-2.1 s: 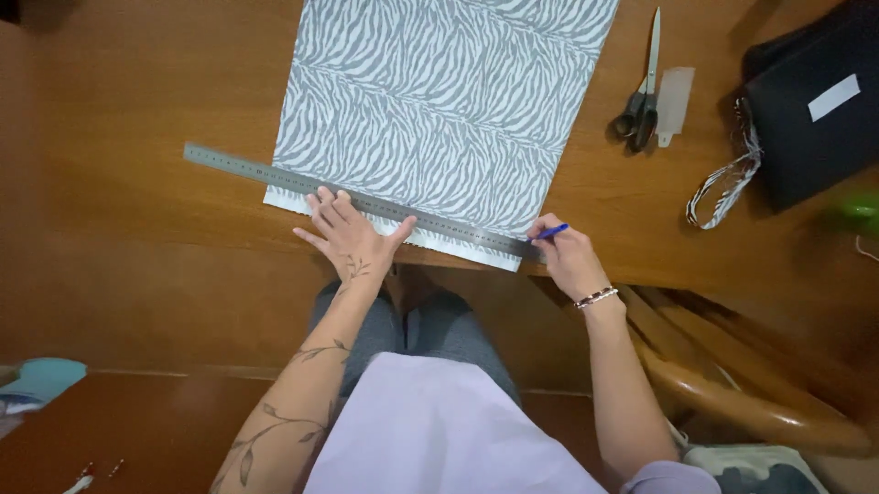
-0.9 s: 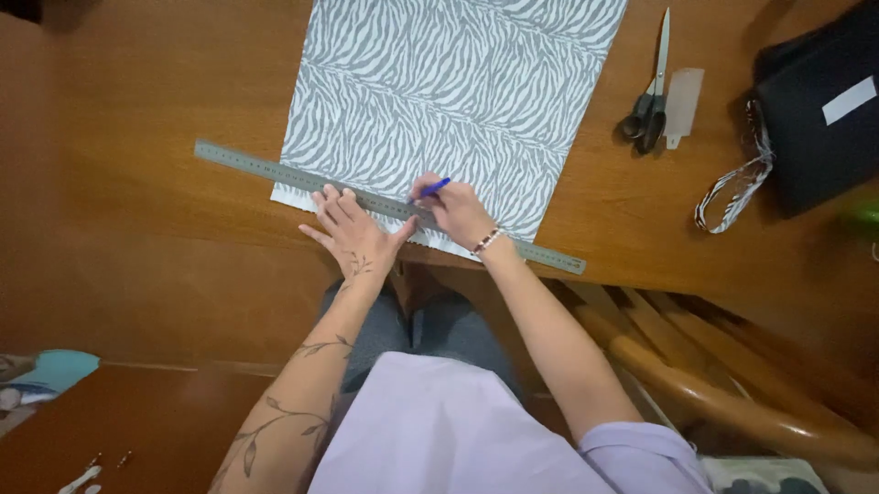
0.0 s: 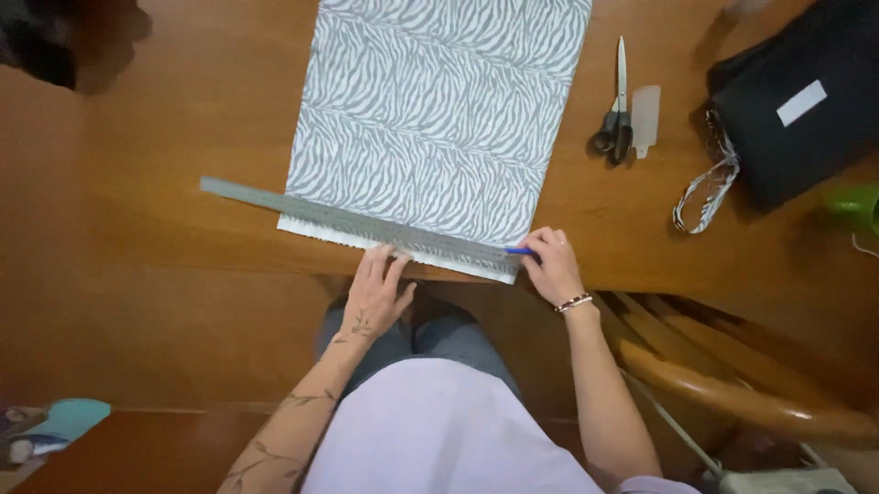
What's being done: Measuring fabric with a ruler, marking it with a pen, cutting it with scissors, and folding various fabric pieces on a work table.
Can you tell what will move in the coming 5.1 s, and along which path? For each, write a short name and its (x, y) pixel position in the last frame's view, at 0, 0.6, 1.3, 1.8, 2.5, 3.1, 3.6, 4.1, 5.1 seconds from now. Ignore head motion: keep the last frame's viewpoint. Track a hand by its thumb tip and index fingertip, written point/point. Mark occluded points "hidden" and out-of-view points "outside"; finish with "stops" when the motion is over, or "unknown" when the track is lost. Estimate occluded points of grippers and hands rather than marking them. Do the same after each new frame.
grey and white zebra-print fabric: (441, 85) (473, 71) (474, 49) (444, 50) (440, 41) (428, 40) (437, 45) (439, 46) (450, 50)
long metal ruler: (385, 231) (440, 114) (447, 123) stops
blue pen: (521, 251) (586, 153) (604, 125) stops
left hand: (412, 282)/(406, 257) (419, 267)/(399, 253) (409, 261)/(397, 251) (321, 191)/(301, 179) (341, 151)/(323, 160) (321, 196)/(310, 196) (320, 204)/(306, 197) (319, 206)/(310, 202) (323, 213)/(325, 215)
right hand: (520, 256)/(520, 252) (574, 161)/(580, 152) (636, 95)/(640, 86) (364, 183)/(365, 172) (327, 166)/(347, 163) (329, 193)/(328, 185) (340, 208)/(339, 199) (325, 202)/(331, 200) (319, 201)/(322, 201)

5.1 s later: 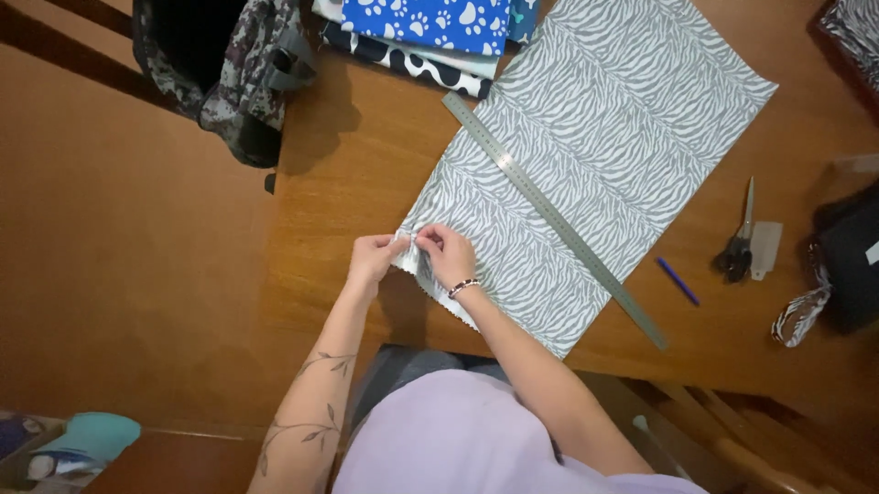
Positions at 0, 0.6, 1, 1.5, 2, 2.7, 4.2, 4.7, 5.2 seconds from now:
grey and white zebra-print fabric: (580, 165) (579, 161) (565, 165) (565, 165) (565, 165) (566, 162) (559, 180) stops
left hand: (405, 245)/(401, 245) (396, 237)/(388, 230) (483, 284)/(470, 242) (487, 269)/(473, 235) (488, 268)/(473, 235) (455, 295)/(458, 281) (546, 349)/(534, 341) stops
right hand: (416, 239)/(417, 240) (445, 227)/(454, 220) (556, 132)/(563, 130) outside/(568, 1) outside (553, 260)/(553, 254) (542, 341)/(543, 335) (541, 338)/(543, 336) (543, 337)/(562, 338)

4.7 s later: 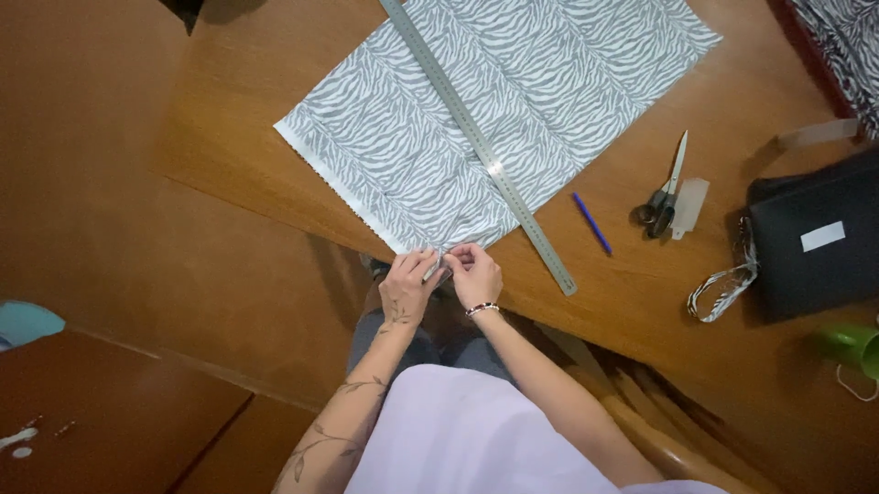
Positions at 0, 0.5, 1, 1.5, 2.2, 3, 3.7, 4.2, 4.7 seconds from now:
grey and white zebra-print fabric: (488, 93) (494, 94) (506, 96) (482, 99) (494, 106) stops
black-handled scissors: (668, 191) (668, 191) (668, 191) (647, 204) (510, 328) (483, 307) (486, 306) (477, 299) (474, 297)
left hand: (445, 266)/(437, 256) (447, 274)/(439, 258) (462, 307)/(458, 270) (442, 282)/(426, 287) (455, 278)/(447, 280) stops
right hand: (446, 258)/(450, 257) (447, 255)/(467, 260) (595, 242)/(606, 246) (630, 235)/(647, 229) (507, 356)/(530, 351) (474, 330)/(500, 335) (482, 329)/(507, 330) (470, 326)/(494, 328) (462, 322)/(490, 322)

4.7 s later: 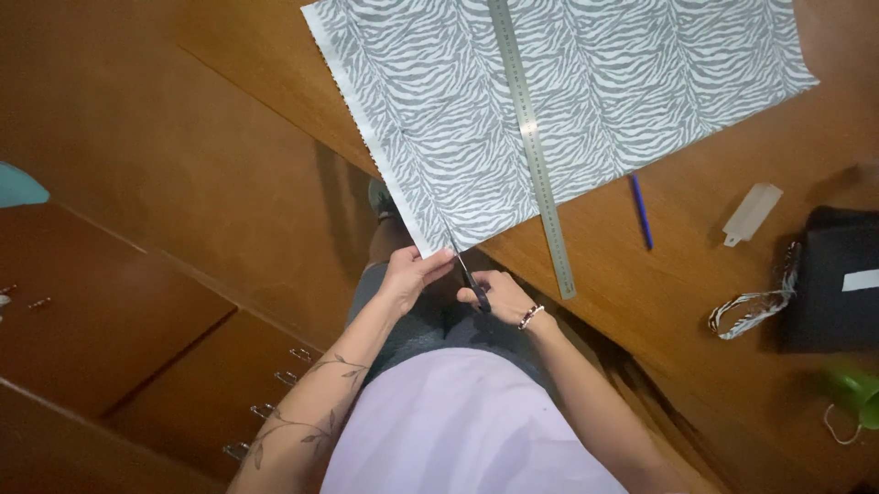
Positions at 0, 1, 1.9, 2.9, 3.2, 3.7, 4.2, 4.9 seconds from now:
grey and white zebra-print fabric: (560, 73) (559, 67) (563, 65) (565, 64) (566, 61) (564, 65) (563, 62) (565, 53)
black-handled scissors: (467, 273) (460, 259) (454, 244) (445, 232) (443, 223) (440, 216) (441, 212) (432, 193)
left hand: (455, 250)/(443, 248) (454, 252)/(443, 249) (451, 253)/(442, 251) (452, 251)/(445, 248) (446, 258)/(440, 249) (444, 261)/(440, 250) (446, 254)/(442, 236) (412, 157)/(401, 165)
right hand: (446, 295)/(474, 304) (448, 283)/(475, 294) (436, 267)/(463, 283) (445, 258)/(457, 270) (444, 247)/(452, 258) (434, 241)/(451, 254) (433, 240)/(454, 250) (418, 220)/(444, 238)

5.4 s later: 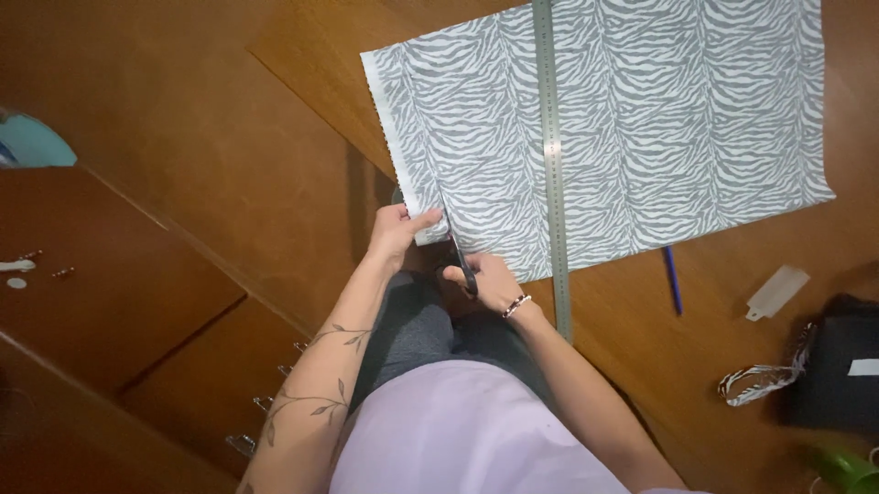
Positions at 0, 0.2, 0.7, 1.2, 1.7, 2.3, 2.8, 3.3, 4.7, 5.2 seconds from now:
grey and white zebra-print fabric: (603, 128) (603, 125) (603, 118) (603, 116) (602, 114) (603, 112) (602, 117) (600, 117) (598, 111) (597, 110)
black-handled scissors: (457, 250) (458, 248) (455, 237) (453, 232) (449, 218) (445, 206) (442, 201) (438, 191) (437, 177) (431, 167)
left hand: (438, 213)/(425, 213) (442, 209)/(430, 208) (444, 210)/(431, 208) (441, 210)/(432, 208) (442, 210)/(433, 209) (439, 214)/(429, 212) (437, 219)/(428, 215) (434, 213)/(426, 205) (426, 155)/(418, 161) (424, 157)/(417, 166)
right hand: (439, 269)/(465, 288) (442, 268)/(469, 285) (435, 255)/(460, 275) (431, 245)/(456, 265) (428, 238)/(454, 260) (428, 228)/(450, 251) (426, 224)/(451, 248) (426, 221)/(446, 242) (416, 193)/(442, 223) (409, 181)/(434, 215)

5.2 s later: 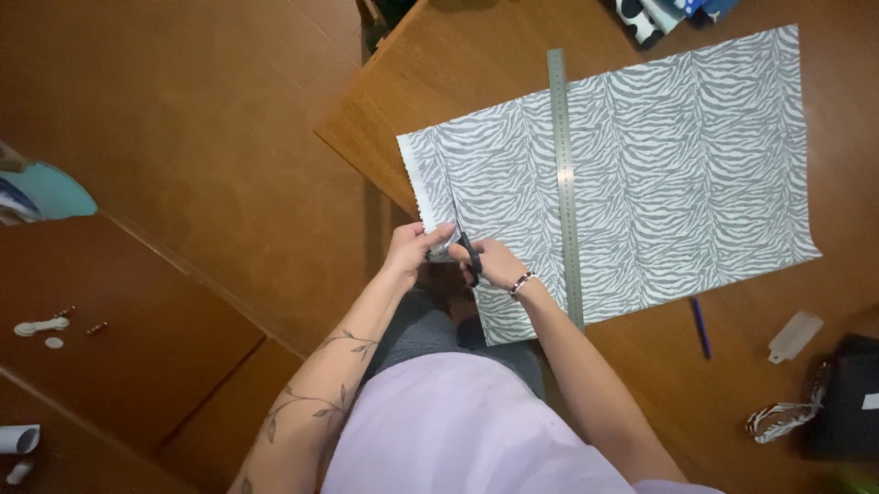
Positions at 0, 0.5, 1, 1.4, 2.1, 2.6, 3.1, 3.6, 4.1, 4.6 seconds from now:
black-handled scissors: (461, 235) (462, 231) (461, 220) (459, 219) (462, 214) (463, 213) (461, 206) (458, 201) (454, 190) (454, 195)
left hand: (455, 225)/(446, 231) (454, 225)/(443, 231) (457, 223)/(447, 227) (440, 167)/(427, 187) (445, 157)/(435, 165) (444, 156)/(433, 165) (448, 157)/(435, 166) (446, 156)/(433, 166) (445, 158)/(434, 168) (436, 132)/(425, 141)
right hand: (443, 249)/(463, 277) (442, 246)/(467, 272) (448, 246)/(469, 265) (447, 241)/(473, 268) (447, 239)/(470, 261) (447, 233)/(474, 253) (444, 224)/(469, 248) (442, 220)/(471, 244) (436, 209)/(465, 234) (436, 214)/(462, 237)

